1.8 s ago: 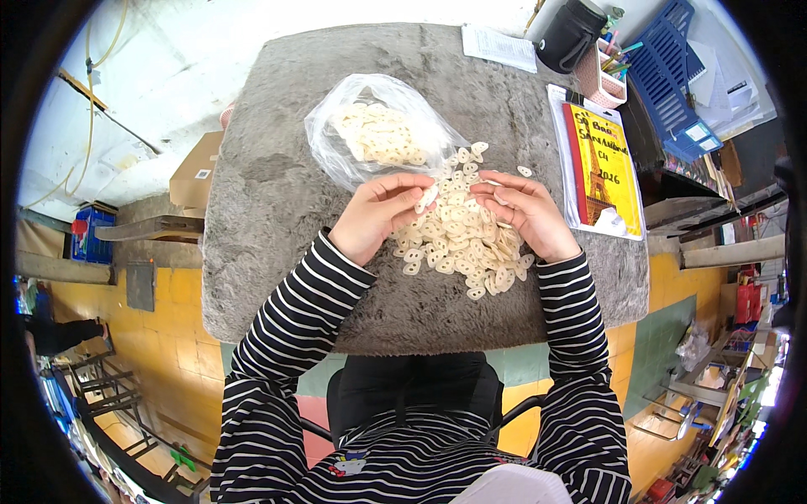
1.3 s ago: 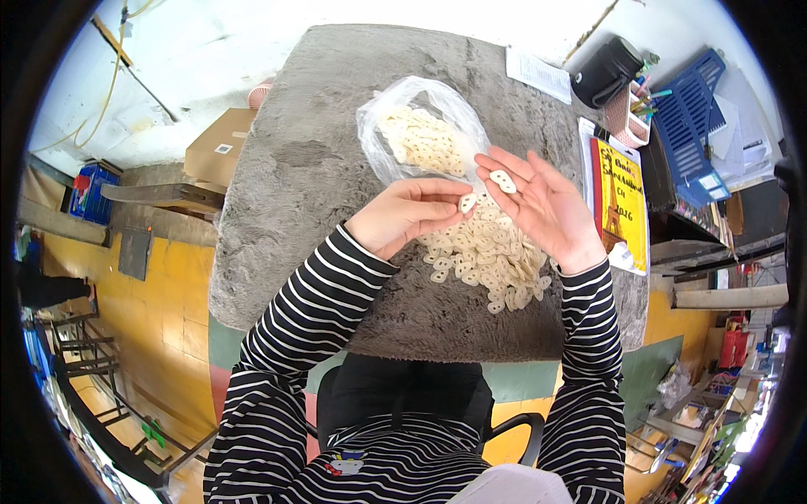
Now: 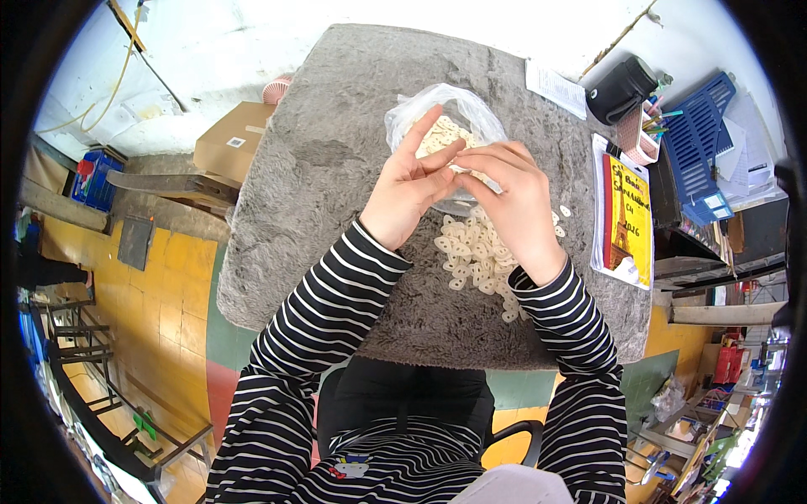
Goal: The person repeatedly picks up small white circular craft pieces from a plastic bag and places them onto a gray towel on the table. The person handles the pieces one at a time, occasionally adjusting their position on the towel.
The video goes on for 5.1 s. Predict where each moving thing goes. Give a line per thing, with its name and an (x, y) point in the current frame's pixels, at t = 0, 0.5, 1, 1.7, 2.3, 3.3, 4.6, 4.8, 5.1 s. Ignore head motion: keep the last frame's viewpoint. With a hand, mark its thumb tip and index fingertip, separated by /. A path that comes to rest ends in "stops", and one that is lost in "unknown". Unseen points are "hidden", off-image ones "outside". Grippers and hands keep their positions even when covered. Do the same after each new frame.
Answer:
white craft piece: (459, 169) (479, 134) hidden hidden hidden hidden hidden hidden hidden
white craft piece: hidden hidden hidden hidden hidden (488, 227) (431, 143) (423, 134) hidden
white craft piece: hidden hidden hidden hidden hidden (512, 226) (492, 184) hidden hidden
left hand: (450, 173)/(437, 114) (402, 127)/(404, 96) (458, 214)/(462, 219) (447, 184)/(448, 177) (470, 206)/(480, 197) (488, 221)/(492, 232) (426, 143)/(441, 146) (416, 133)/(430, 136) (456, 189)/(478, 168)
right hand: (466, 176)/(466, 160) (485, 140)/(483, 121) (484, 215)/(486, 214) (492, 186)/(494, 177) (488, 261)/(483, 246) (529, 213)/(511, 200) (517, 152)/(482, 156) (508, 120)/(476, 142) (499, 165)/(463, 170)

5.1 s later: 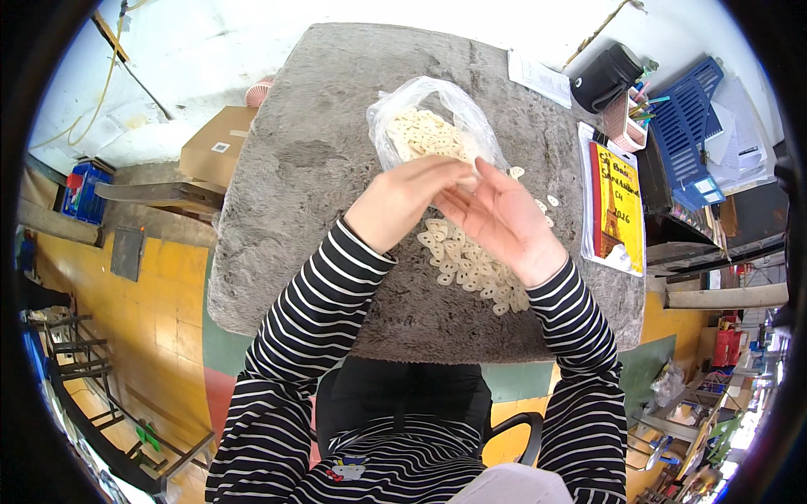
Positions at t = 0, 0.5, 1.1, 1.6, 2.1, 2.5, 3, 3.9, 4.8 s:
white craft piece: hidden hidden hidden (497, 220) (483, 234) (486, 222) (457, 140) hidden hidden
white craft piece: hidden hidden hidden hidden (466, 213) (458, 209) (408, 155) (415, 136) hidden
left hand: (440, 183)/(461, 161) (393, 132)/(406, 109) (447, 212)/(457, 198) (465, 204)/(471, 202) (477, 220)/(486, 221) (468, 219)/(477, 218) (413, 163)/(430, 150) (420, 120)/(416, 100) (475, 178)/(484, 175)
right hand: (482, 157)/(446, 164) (500, 114)/(461, 137) (461, 266)/(452, 249) (502, 219)/(488, 205) (494, 225)/(482, 210) (475, 232)/(469, 211) (453, 146)/(448, 127) (538, 191)/(535, 173) (501, 206)/(500, 195)

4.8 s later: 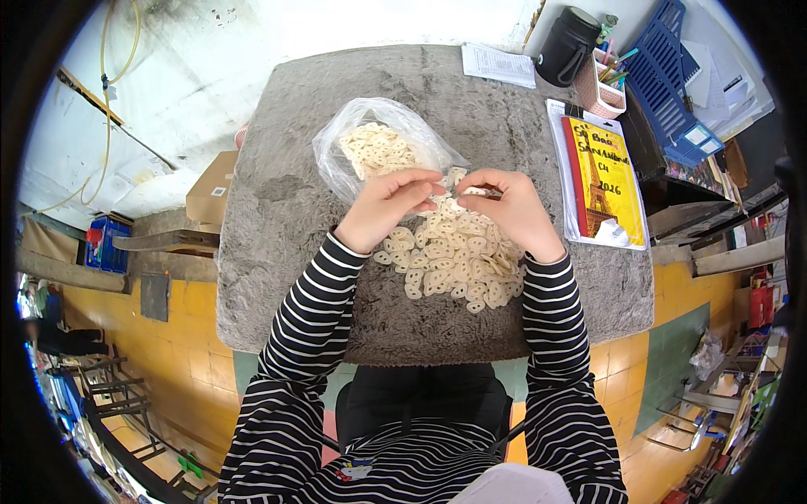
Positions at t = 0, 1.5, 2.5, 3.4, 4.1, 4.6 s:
clear plastic bag of white pieces: (381, 149) (381, 149) (381, 149) (385, 148) (383, 134) (371, 126)
left hand: (425, 181)/(440, 176) (437, 195)/(465, 209) (334, 129)/(371, 128) (412, 207)/(415, 178) (396, 161)/(397, 153) (367, 142)/(364, 135)
right hand: (463, 204)/(460, 192) (471, 189)/(453, 179) (523, 189)/(522, 180) (473, 176)/(470, 161) (455, 236)/(453, 218) (411, 184)/(407, 164)

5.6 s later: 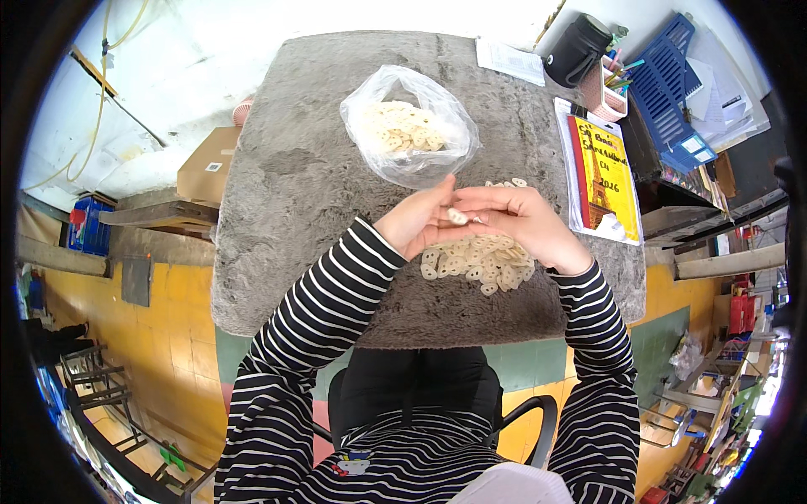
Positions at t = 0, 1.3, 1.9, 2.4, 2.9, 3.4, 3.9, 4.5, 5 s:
few white craft pieces: hidden hidden (421, 224) (448, 209) (453, 222) (447, 201) (457, 197) (466, 192) (465, 189)
few white craft pieces: hidden hidden (460, 222) (478, 201) (484, 207) (451, 125) hidden hidden hidden
left hand: (453, 174)/(476, 201) (345, 112)/(363, 116) (420, 232)/(416, 217) (455, 193)/(459, 207) (463, 191)/(480, 212) (447, 196)/(466, 187) (457, 195)/(471, 186) (463, 194)/(475, 179) (461, 190)/(474, 170)
right hand: (480, 215)/(459, 194) (430, 124)/(432, 111) (457, 230)/(453, 217) (478, 205)/(468, 198) (483, 207)/(468, 198) (487, 101)/(455, 117) (466, 208)/(459, 186) (483, 196)/(478, 186) (482, 189)/(476, 171)

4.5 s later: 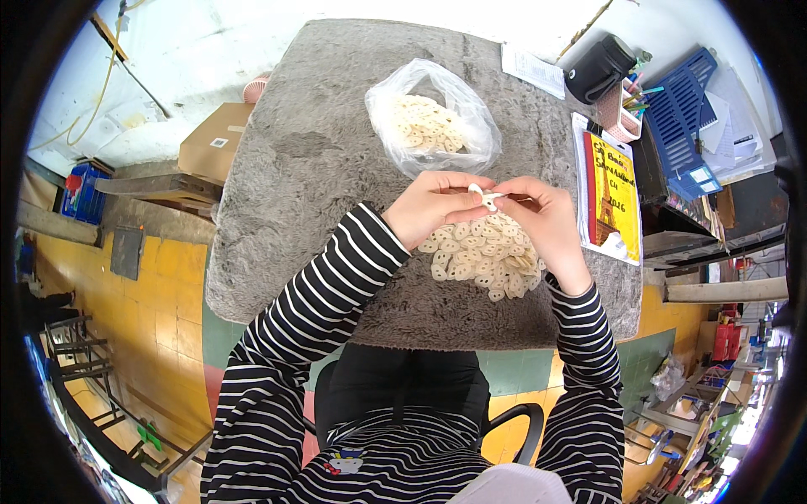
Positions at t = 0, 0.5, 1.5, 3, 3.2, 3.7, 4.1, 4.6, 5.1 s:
few white craft pieces: (483, 197) (483, 193) (444, 177) (382, 156) (368, 152) (409, 113) hidden hidden hidden
few white craft pieces: hidden hidden hidden hidden hidden hidden hidden (446, 243) (453, 216)
left hand: (481, 197)/(492, 184) (481, 194)/(493, 175) (445, 167)/(459, 140) (378, 113)/(418, 120) (367, 114)/(395, 112) (399, 125)/(416, 98) (442, 116)/(443, 75) (407, 112)/(431, 114) (459, 171)/(484, 197)
right hand: (499, 202)/(495, 192) (500, 195)/(496, 177) (473, 176)/(468, 166) (454, 120)/(454, 107) (453, 168)/(453, 154) (453, 208)/(450, 205) (474, 135)/(469, 118) (451, 253)/(445, 240) (463, 215)/(454, 203)

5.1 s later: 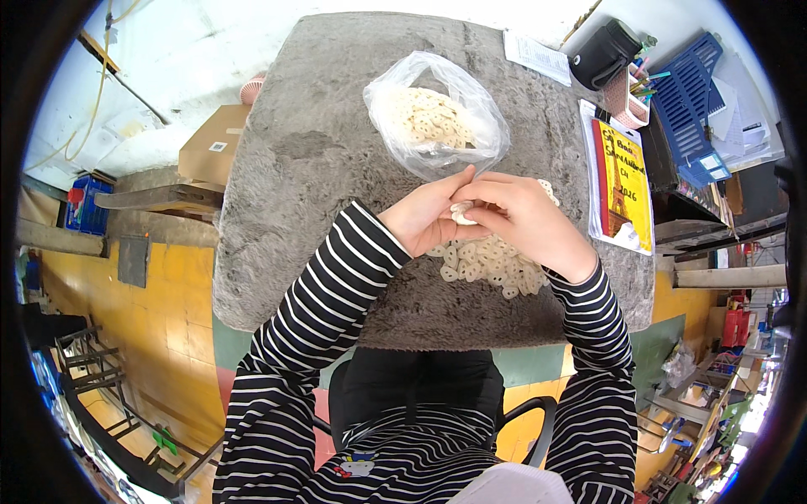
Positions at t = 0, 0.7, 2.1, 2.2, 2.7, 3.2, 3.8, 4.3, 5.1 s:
few white craft pieces: (463, 213) (463, 208) (454, 205) (454, 207) (445, 199) hidden hidden hidden hidden
few white craft pieces: hidden hidden hidden hidden hidden hidden (499, 218) (475, 226) (462, 200)
left hand: (468, 166)/(494, 191) (455, 149)/(496, 184) (442, 147)/(491, 179) (441, 149)/(489, 181) (460, 156)/(490, 170) (419, 40)/(449, 51) (460, 252)/(463, 203) (475, 177)/(502, 195) (441, 149)/(498, 175)
right hand: (473, 212)/(463, 200) (482, 197)/(471, 181) (466, 208)/(463, 196) (469, 207)/(466, 197) (485, 123)/(480, 99) (527, 242)/(519, 226) (509, 227)/(509, 212) (491, 221)/(478, 203) (490, 211)/(486, 195)

